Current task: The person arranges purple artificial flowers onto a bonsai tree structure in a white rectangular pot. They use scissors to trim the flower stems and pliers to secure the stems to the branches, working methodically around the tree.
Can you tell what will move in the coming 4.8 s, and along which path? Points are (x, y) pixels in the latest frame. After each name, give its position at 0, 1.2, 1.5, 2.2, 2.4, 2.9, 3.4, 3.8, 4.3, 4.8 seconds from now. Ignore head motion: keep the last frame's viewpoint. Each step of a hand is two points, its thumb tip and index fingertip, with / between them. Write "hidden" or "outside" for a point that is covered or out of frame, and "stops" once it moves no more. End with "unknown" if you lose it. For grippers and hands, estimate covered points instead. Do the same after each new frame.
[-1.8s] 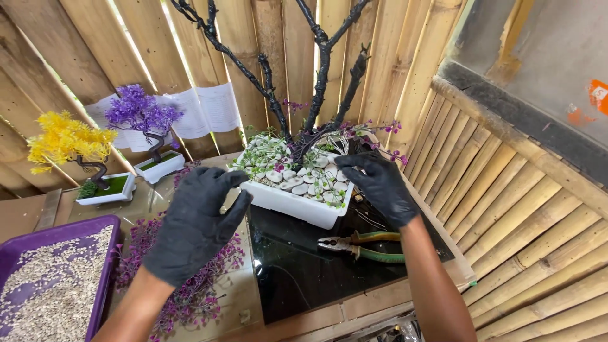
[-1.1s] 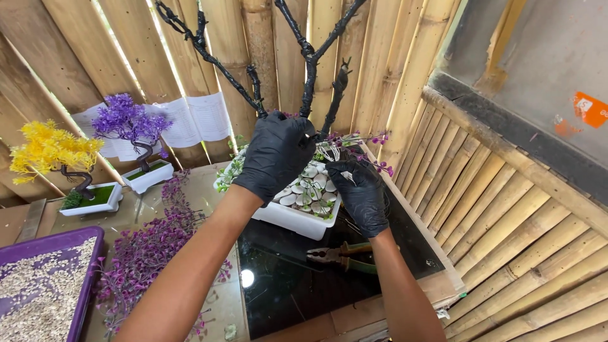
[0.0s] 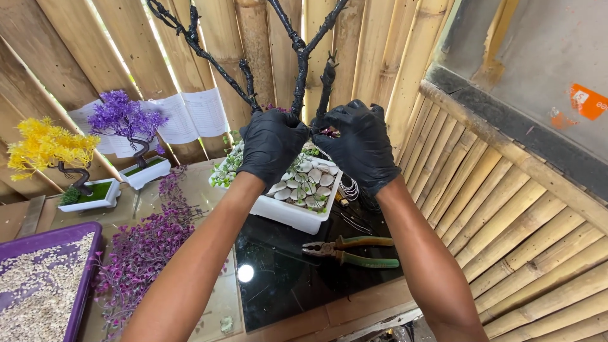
black-branched bonsai in white rectangular pot: (293, 182) (293, 182) (293, 182) (293, 182) (293, 182) (293, 182) (280, 184) (283, 179) stops
left hand: (311, 127)/(303, 122) (296, 117)/(290, 117) (246, 124)/(247, 126) (196, 290)/(190, 246) (217, 296)/(214, 266) (240, 224)/(229, 209) (231, 197)/(222, 173) (240, 212)/(225, 187) (208, 235)/(198, 209) (182, 259)/(181, 250)
right hand: (308, 137)/(317, 124) (319, 135)/(324, 120) (360, 126)/(363, 108) (322, 221)/(327, 224) (315, 224)/(321, 222) (342, 205)/(347, 197) (334, 194)/(338, 179) (333, 174)/(333, 158) (338, 169)/(332, 157) (345, 169)/(344, 162)

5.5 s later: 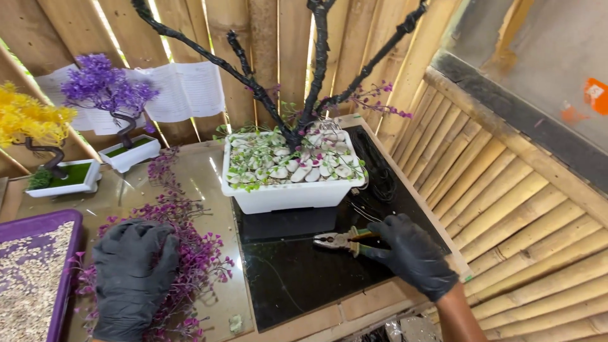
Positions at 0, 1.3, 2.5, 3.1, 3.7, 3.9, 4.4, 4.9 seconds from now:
pliers with green and yellow handles: (355, 242) (328, 262) (312, 250) stops
purple artificial flower sprig: (361, 104) (361, 104) (346, 99) (328, 102) (350, 103) (351, 102) stops
left hand: (173, 239)/(170, 239) (324, 264)/(323, 267) (289, 106)/(288, 97) (302, 116)/(284, 97) (300, 133)/(287, 102) (297, 132)/(287, 104) (293, 135)/(288, 116) (280, 127)/(279, 117)
right hand: (364, 251)/(367, 227) (389, 233)/(383, 234) (347, 128)/(340, 123) (324, 123)/(317, 121) (320, 125)/(315, 126) (324, 124)/(317, 126) stops

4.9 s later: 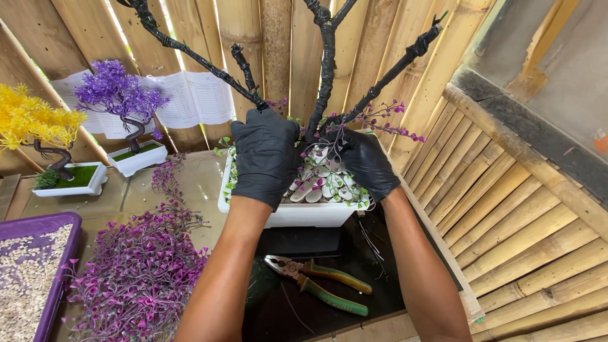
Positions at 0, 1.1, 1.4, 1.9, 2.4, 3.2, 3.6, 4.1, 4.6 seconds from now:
left hand: (283, 144)/(283, 134) (299, 153)/(300, 140) (296, 137)/(291, 133) (316, 143)/(307, 130) (305, 143)/(300, 136) (285, 145)/(288, 143) (297, 156)/(288, 137) (306, 156)/(293, 133) (310, 156)/(296, 135)

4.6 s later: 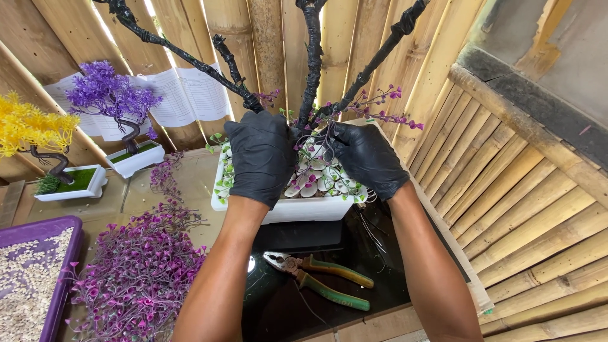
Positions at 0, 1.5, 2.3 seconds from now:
left hand: (306, 148)/(290, 128) (298, 137)/(283, 125) (272, 133)/(278, 132)
right hand: (329, 145)/(322, 145) (328, 144)/(326, 147) (344, 146)/(342, 158)

